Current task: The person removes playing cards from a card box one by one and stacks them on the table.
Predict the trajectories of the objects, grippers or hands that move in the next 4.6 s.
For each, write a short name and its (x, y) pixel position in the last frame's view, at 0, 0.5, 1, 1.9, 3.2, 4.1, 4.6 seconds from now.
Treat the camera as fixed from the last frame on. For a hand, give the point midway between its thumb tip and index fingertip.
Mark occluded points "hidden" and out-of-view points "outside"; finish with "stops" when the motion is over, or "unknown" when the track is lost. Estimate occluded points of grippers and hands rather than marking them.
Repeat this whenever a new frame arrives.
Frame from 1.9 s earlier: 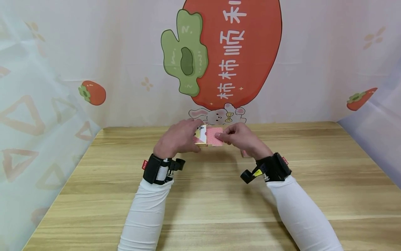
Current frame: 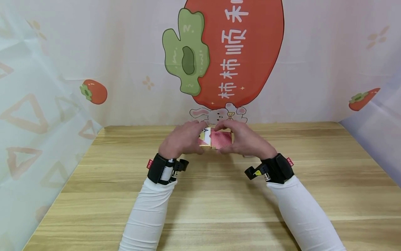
red-backed playing card: (221, 139) (221, 140) (220, 139) (225, 134) (239, 134) (243, 135) (245, 137)
right hand: (214, 142) (213, 142) (215, 142) (221, 136) (237, 136) (240, 137) (242, 139)

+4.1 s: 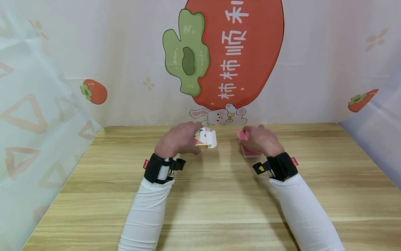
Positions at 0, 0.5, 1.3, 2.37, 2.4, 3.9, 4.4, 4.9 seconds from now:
red-backed playing card: (242, 135) (244, 137) (244, 140) (244, 141) (244, 141) hidden (253, 143) (253, 143)
left hand: (198, 141) (198, 141) (198, 141) (199, 142) (199, 142) (202, 142) (204, 141) (206, 141)
right hand: (240, 137) (241, 140) (242, 141) (243, 142) (243, 142) (214, 133) (208, 140) (213, 139)

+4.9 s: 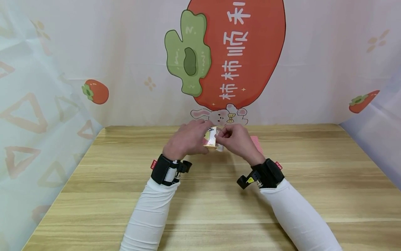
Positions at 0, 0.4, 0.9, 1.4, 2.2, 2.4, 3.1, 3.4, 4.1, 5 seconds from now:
red-backed playing card: hidden hidden (217, 137) (219, 136) (221, 140) (222, 141) (223, 140) (226, 140) (232, 133) (237, 135)
right hand: (214, 140) (214, 140) (215, 136) (221, 132) (213, 142) (213, 142) (217, 143) (221, 142) (229, 135) (235, 136)

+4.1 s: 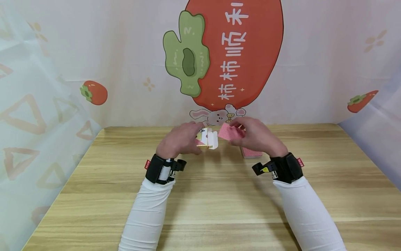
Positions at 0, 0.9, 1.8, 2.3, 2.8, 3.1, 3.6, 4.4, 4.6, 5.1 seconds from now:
red-backed playing card: (231, 133) (236, 135) (243, 137) (246, 139) (245, 141) (245, 141) (246, 142) (249, 151) stops
right hand: (227, 136) (233, 136) (241, 140) (244, 140) (243, 141) (243, 142) (243, 142) (234, 133) (223, 130) (213, 136)

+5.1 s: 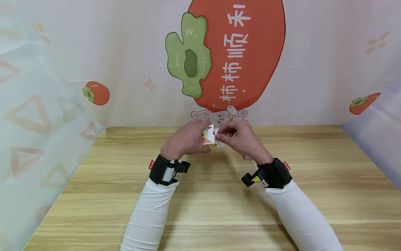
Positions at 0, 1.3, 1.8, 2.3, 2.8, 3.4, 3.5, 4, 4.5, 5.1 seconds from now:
playing card box: (208, 136) (209, 135) (204, 134) (203, 136) (208, 139) (206, 138) (205, 137) (203, 133) stops
red-backed playing card: hidden (220, 135) (220, 134) (220, 136) (224, 141) (223, 140) (223, 139) (231, 135) (240, 127) (247, 131)
left hand: (207, 139) (210, 139) (206, 137) (205, 139) (208, 143) (207, 142) (206, 141) (200, 135) stops
right hand: (214, 137) (218, 137) (221, 133) (223, 130) (217, 144) (218, 144) (220, 143) (228, 138) (237, 131) (246, 135)

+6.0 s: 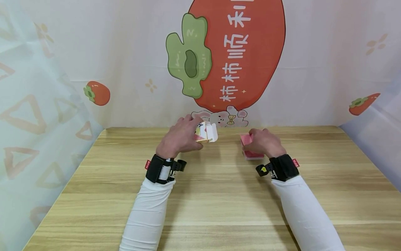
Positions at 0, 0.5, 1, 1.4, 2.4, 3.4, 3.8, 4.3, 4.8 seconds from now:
playing card box: (202, 132) (204, 133) (203, 133) (204, 134) (206, 137) (207, 140) (207, 141) (206, 140) (202, 140)
red-backed playing card: (247, 139) (247, 141) (247, 142) (247, 142) (254, 147) stops
left hand: (198, 135) (201, 135) (201, 136) (201, 136) (205, 140) (208, 144) (206, 144) (205, 144) (202, 142)
right hand: (244, 143) (244, 144) (244, 144) (244, 144) (225, 132) (212, 141) (213, 142) (213, 139) (219, 136)

